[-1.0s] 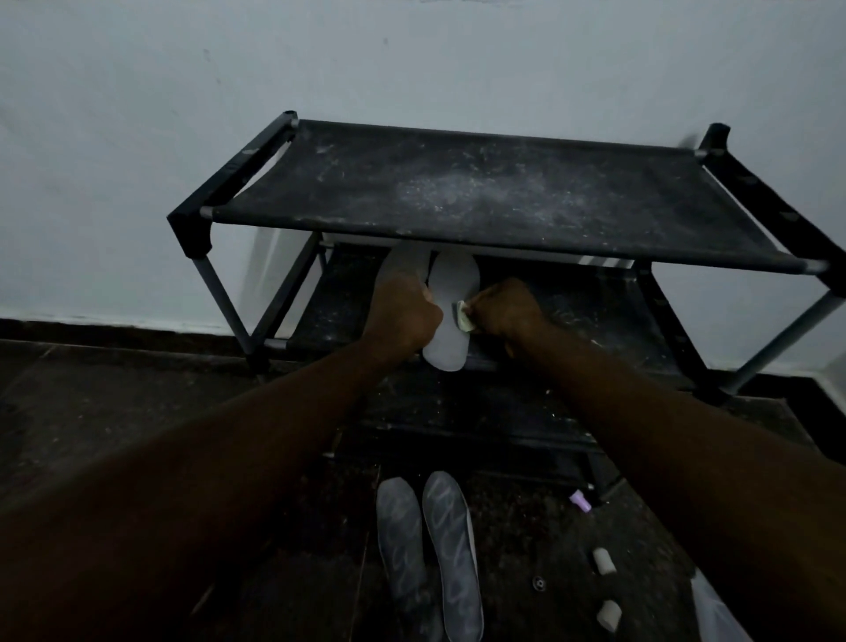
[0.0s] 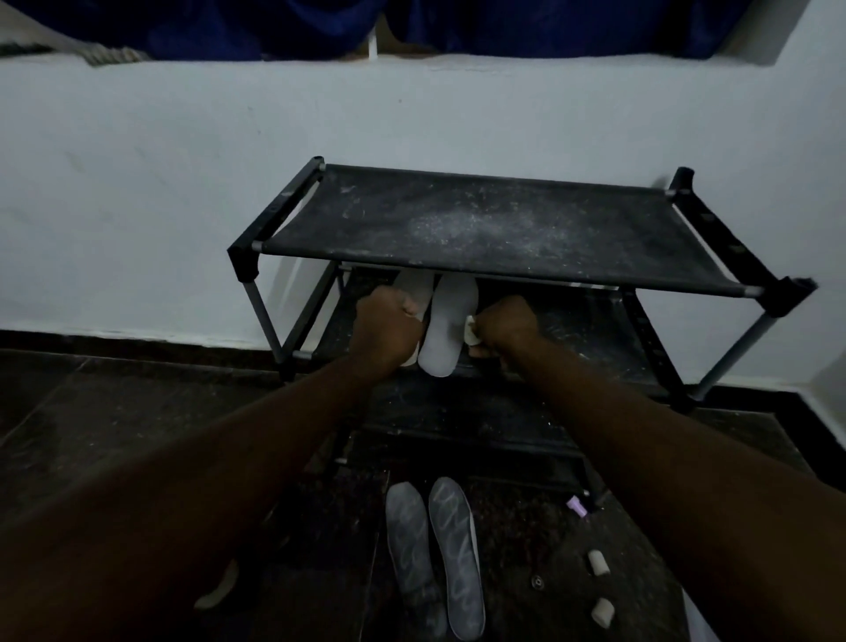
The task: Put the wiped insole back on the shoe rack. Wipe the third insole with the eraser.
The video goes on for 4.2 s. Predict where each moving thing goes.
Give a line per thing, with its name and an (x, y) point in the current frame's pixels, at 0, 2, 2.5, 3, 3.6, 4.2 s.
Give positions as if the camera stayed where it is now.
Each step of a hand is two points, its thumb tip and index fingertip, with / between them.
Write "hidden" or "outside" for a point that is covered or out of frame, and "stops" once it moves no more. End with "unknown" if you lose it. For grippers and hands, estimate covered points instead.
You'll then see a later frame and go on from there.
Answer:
grey insole with white scribbles: (414, 559) hidden (427, 564) (490, 585) (578, 599) (532, 537)
small white eraser: (471, 331) (423, 578) (441, 581) (520, 621) outside outside
right hand: (474, 327)/(478, 329) (432, 568)/(432, 571) (448, 580)/(456, 598) (531, 619)/(521, 624) outside outside

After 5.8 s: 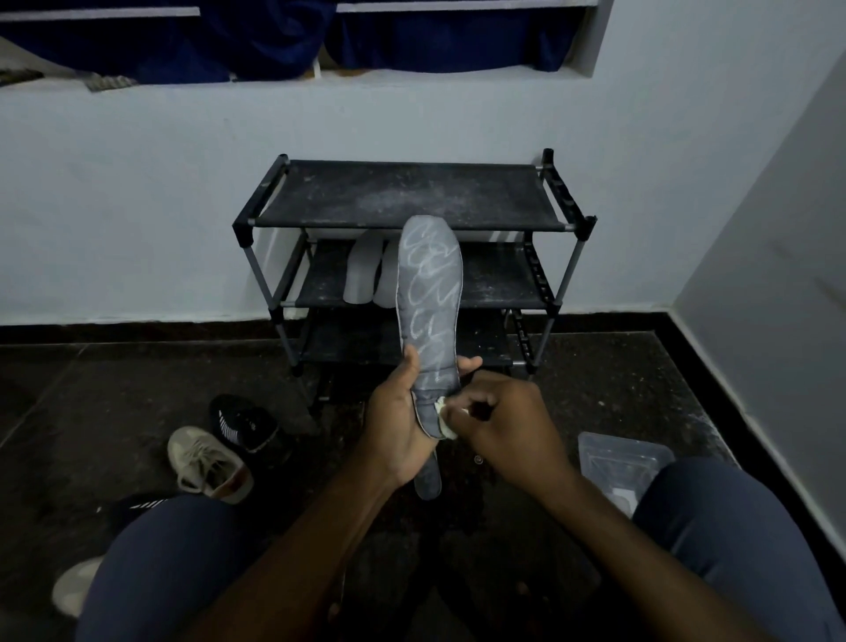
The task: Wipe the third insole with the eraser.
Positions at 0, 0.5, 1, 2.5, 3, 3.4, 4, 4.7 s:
grey insole with white scribbles: (431, 330) (427, 333) (429, 328) (444, 335) (441, 337) (436, 336) (434, 334) (449, 334)
small white eraser: (444, 417) (437, 440) (454, 410) (449, 411) (435, 424) (435, 427) (459, 399) (465, 394)
left hand: (412, 347)/(470, 366) (407, 350)/(459, 349) (409, 350)/(466, 355) (425, 357)/(471, 366) (421, 356)/(473, 368) (419, 355)/(473, 367) (418, 353)/(473, 365) (432, 359)/(485, 361)
right hand: (447, 417)/(445, 425) (438, 436)/(436, 446) (453, 411)/(455, 415) (455, 403)/(449, 410) (440, 417)/(431, 416) (444, 419)/(436, 417) (459, 395)/(452, 396) (471, 388)/(463, 388)

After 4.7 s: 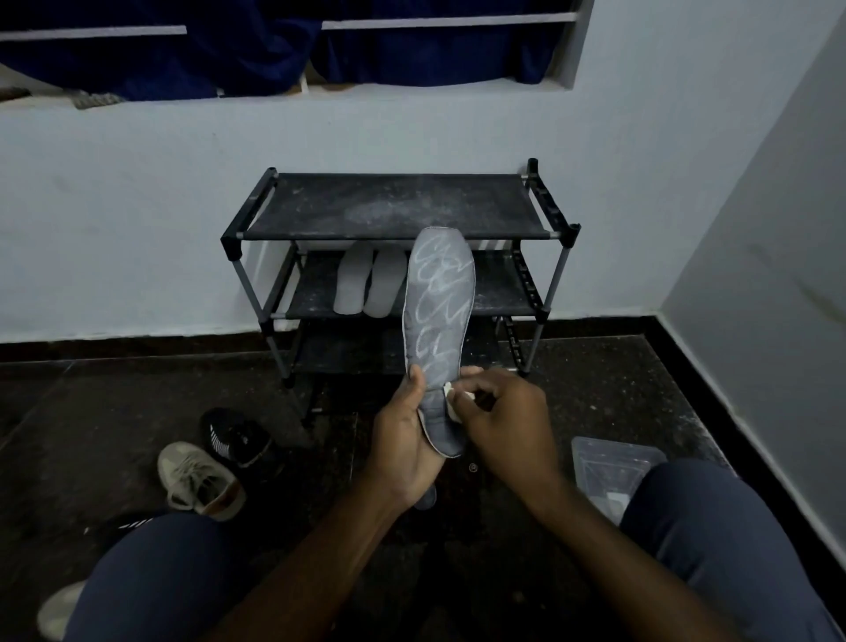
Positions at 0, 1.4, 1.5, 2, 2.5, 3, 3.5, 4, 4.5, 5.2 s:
grey insole with white scribbles: (436, 343) (406, 378) (412, 378) (420, 378) (416, 379) (430, 383) (428, 383) (424, 385) (438, 387) (433, 390)
small white eraser: (453, 402) (440, 414) (437, 414) (421, 424) (412, 439) (425, 411) (414, 410) (420, 426) (430, 408) (441, 406)
left hand: (420, 368)/(473, 369) (381, 348)/(446, 370) (386, 349)/(451, 373) (394, 351)/(456, 372) (393, 354)/(454, 377) (405, 358)/(462, 377) (400, 360)/(458, 384) (398, 360)/(454, 383) (403, 363)/(466, 380) (416, 366)/(467, 384)
right hand: (459, 396)/(451, 397) (440, 409)/(435, 401) (438, 411)/(429, 404) (428, 422)/(417, 421) (425, 429)/(412, 425) (436, 408)/(428, 409) (417, 422)/(409, 424) (429, 420)/(423, 424) (436, 404)/(429, 409) (449, 401)/(445, 410)

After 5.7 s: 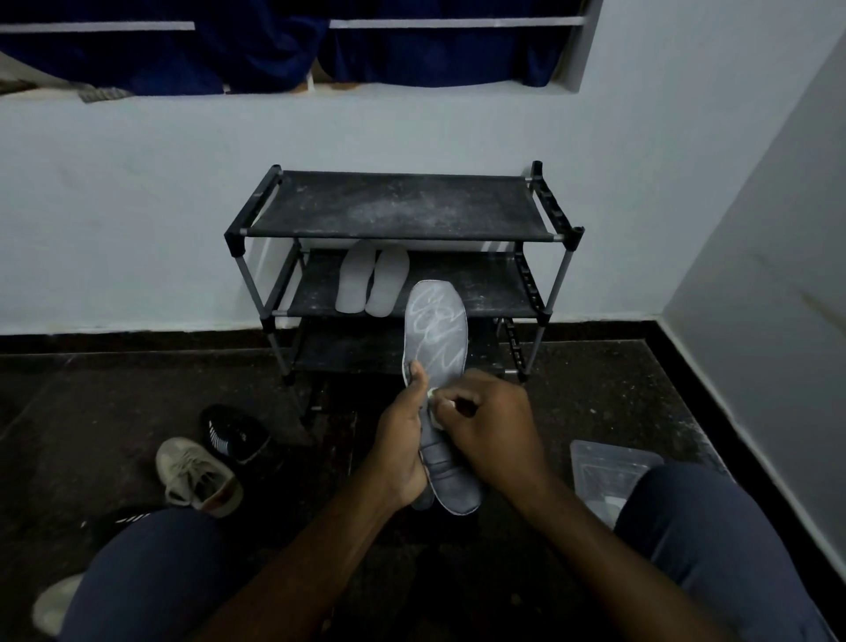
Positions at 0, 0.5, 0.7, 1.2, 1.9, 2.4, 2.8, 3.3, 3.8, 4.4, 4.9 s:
grey insole with white scribbles: (438, 390) (440, 393) (445, 396) (445, 394) (443, 394) (440, 395) (438, 395) (440, 396) (440, 400) (450, 410) (453, 412)
small white eraser: (434, 408) (437, 420) (448, 399) (439, 416) (443, 407) (436, 425) (436, 430) (443, 410) (454, 404) (460, 390) (439, 410)
left hand: (415, 366)/(466, 382) (419, 367)/(466, 383) (429, 369)/(470, 381) (422, 368)/(471, 384) (422, 367)/(466, 379) (422, 366)/(470, 382) (421, 365)/(470, 381) (421, 367)/(465, 378) (446, 387)/(471, 392) (461, 441)/(467, 400) (466, 443)/(474, 403)
right hand: (440, 406)/(435, 418) (445, 410)/(444, 426) (454, 390)/(451, 401) (447, 412)/(444, 427) (450, 400)/(448, 411) (446, 413)/(443, 423) (447, 415)/(443, 423) (448, 402)/(445, 406) (458, 400)/(453, 401) (461, 394)/(452, 384) (449, 408)/(438, 397)

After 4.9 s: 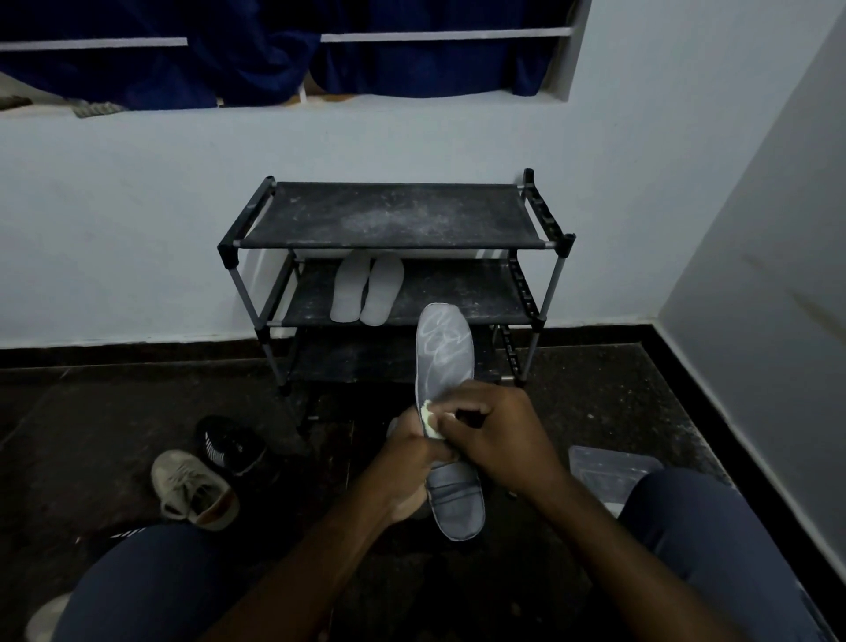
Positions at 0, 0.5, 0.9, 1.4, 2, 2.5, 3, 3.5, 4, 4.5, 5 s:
small white eraser: (431, 420) (441, 405) (442, 402) (433, 418) (435, 406) (432, 420) (444, 403) (434, 401) (445, 409) (456, 392) (453, 387)
left hand: (459, 453)/(467, 412) (462, 461)/(469, 412) (463, 459)/(469, 408) (462, 443)/(466, 408) (461, 443)/(467, 407) (460, 433)/(463, 403) (456, 445)/(459, 398) (457, 442)/(459, 401) (448, 449)/(454, 400) (447, 454)/(456, 398) (450, 453)/(455, 392)
right hand: (441, 417)/(430, 407) (447, 402)/(438, 394) (448, 403)/(439, 396) (443, 415)/(434, 412) (444, 404)/(436, 406) (443, 413)/(438, 415) (447, 400)/(443, 397) (441, 403)/(437, 406) (450, 404)/(447, 410) (461, 386)/(458, 392) (460, 381)/(456, 386)

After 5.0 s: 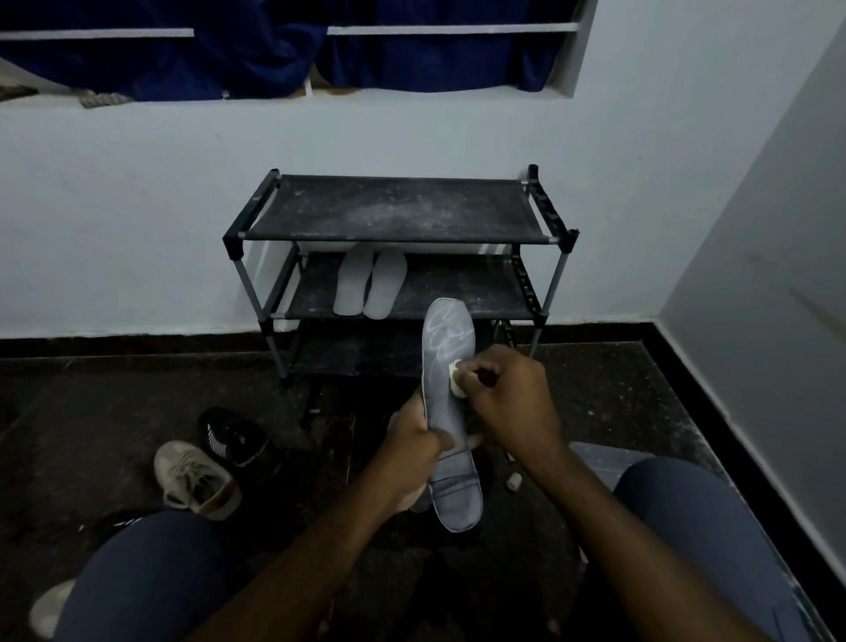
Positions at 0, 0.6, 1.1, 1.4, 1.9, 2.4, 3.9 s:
small white eraser: (456, 379) (452, 392) (456, 378) (447, 389) (440, 384) (431, 399) (442, 384)
left hand: (453, 444)/(458, 384) (443, 428)/(452, 383) (448, 431)/(451, 377) (449, 429)/(453, 378) (448, 433)/(456, 381) stops
right hand: (464, 373)/(459, 377) (458, 386)/(456, 389) (458, 379)/(453, 374) (451, 386)/(449, 388) (447, 384)/(437, 377) (442, 397)/(432, 391) (446, 385)/(438, 381)

